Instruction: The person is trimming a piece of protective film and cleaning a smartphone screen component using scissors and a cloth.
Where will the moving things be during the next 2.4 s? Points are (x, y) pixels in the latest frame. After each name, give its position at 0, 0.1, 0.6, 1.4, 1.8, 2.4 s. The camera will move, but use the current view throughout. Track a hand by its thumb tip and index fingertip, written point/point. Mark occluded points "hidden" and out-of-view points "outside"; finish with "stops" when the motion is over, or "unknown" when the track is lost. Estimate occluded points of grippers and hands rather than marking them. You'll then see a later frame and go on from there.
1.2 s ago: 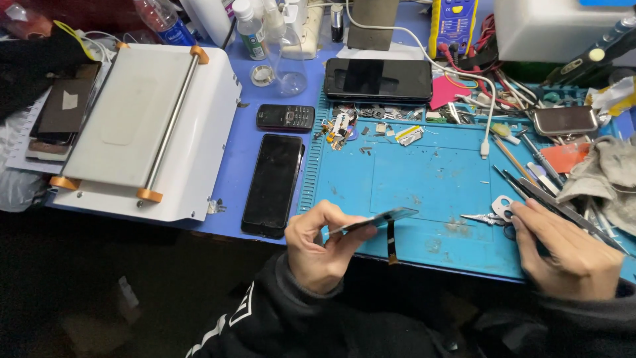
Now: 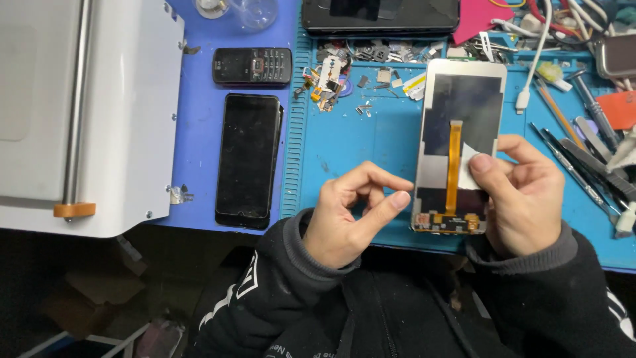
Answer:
smartphone screen with orange flex cable: (459, 147) (455, 147) (446, 158) (482, 147) (492, 152) (487, 152)
left hand: (402, 197)/(403, 193) (400, 194)/(402, 190) (398, 197)/(393, 198) (393, 189)/(401, 192) (404, 201)/(411, 196) (412, 206)/(413, 200)
right hand: (476, 162)/(474, 151) (476, 160)/(474, 147) (459, 179)/(463, 163) (489, 159)/(495, 139) (501, 156)/(501, 120) (485, 155)/(499, 113)

